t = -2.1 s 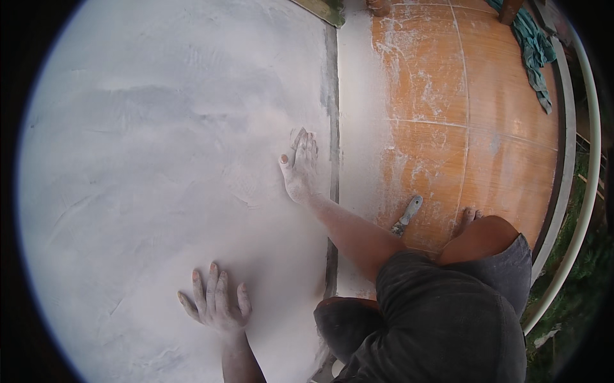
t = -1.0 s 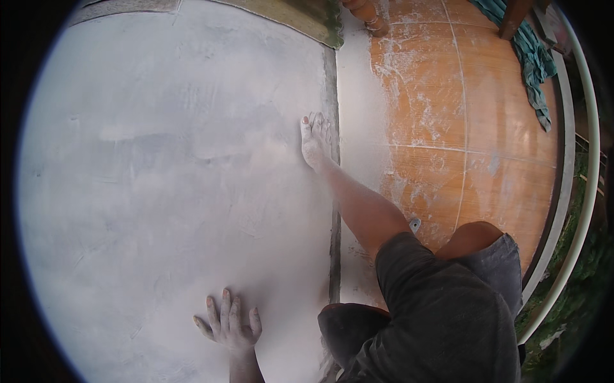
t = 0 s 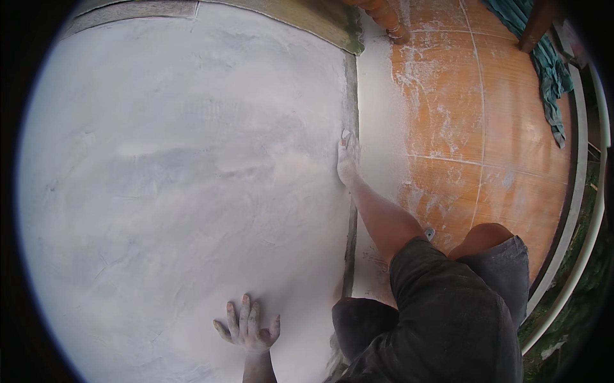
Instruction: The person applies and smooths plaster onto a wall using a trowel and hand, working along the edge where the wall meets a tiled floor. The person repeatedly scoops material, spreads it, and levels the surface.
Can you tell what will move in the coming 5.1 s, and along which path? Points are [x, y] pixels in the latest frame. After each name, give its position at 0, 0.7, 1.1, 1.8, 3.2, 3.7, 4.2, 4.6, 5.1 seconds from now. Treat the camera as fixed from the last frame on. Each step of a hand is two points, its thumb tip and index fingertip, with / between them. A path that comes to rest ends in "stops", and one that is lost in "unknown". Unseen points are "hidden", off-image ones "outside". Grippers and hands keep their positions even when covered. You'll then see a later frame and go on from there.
small brown sandpaper piece: [348, 141] [287, 191] [273, 230] [278, 224] [343, 233] [320, 213] [317, 199] [331, 192] [351, 210]
left hand: [273, 314]/[253, 302] [274, 310]/[253, 301] [279, 310]/[255, 301] [232, 381]/[210, 375] [284, 337]/[255, 324] stops
right hand: [293, 156]/[319, 128] [279, 218]/[290, 180] [271, 258]/[282, 215] [267, 247]/[290, 212] [315, 223]/[340, 209] [307, 232]/[333, 212] [308, 226]/[331, 203] [317, 211]/[341, 193] [322, 195]/[347, 181]

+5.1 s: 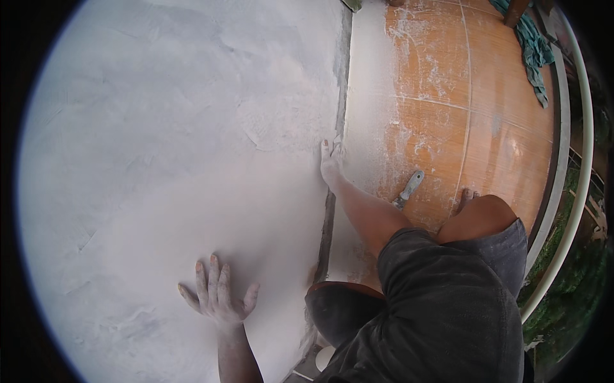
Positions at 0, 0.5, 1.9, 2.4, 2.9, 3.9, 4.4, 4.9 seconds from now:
small brown sandpaper piece: [336, 147] [308, 105] [335, 137] [339, 106] [335, 120] [341, 101] [349, 111] [360, 82]
left hand: [253, 281]/[223, 264] [252, 281]/[224, 264] [254, 279]/[225, 264] [250, 287]/[220, 270] [251, 294]/[223, 274] [244, 286]/[221, 272] [244, 282]/[223, 271] [242, 287]/[221, 272]
right hand: [308, 125]/[333, 119] [297, 122]/[324, 112] [317, 136]/[338, 135] [320, 115]/[343, 114] [318, 105]/[341, 97] [335, 107]/[341, 98] [350, 109]/[354, 111] [353, 82]/[359, 75]

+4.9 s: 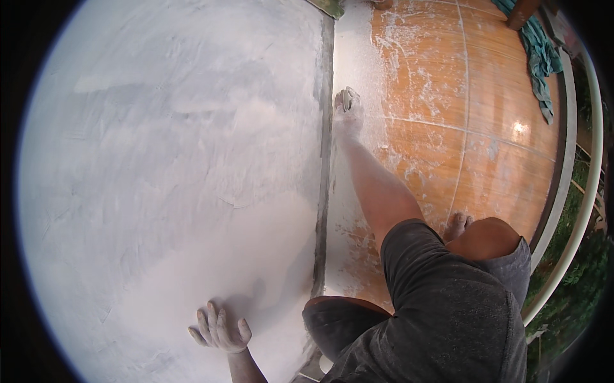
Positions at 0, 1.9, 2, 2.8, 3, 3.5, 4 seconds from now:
small brown sandpaper piece: [346, 100] [327, 140] [323, 158] [318, 187] [300, 155] [225, 208] [254, 145]
right hand: [338, 100]/[345, 91] [322, 66]/[326, 59] [321, 68]/[325, 61] [313, 153]/[318, 143] [288, 166]/[297, 147] [226, 211]/[222, 180] [247, 162]/[255, 136]

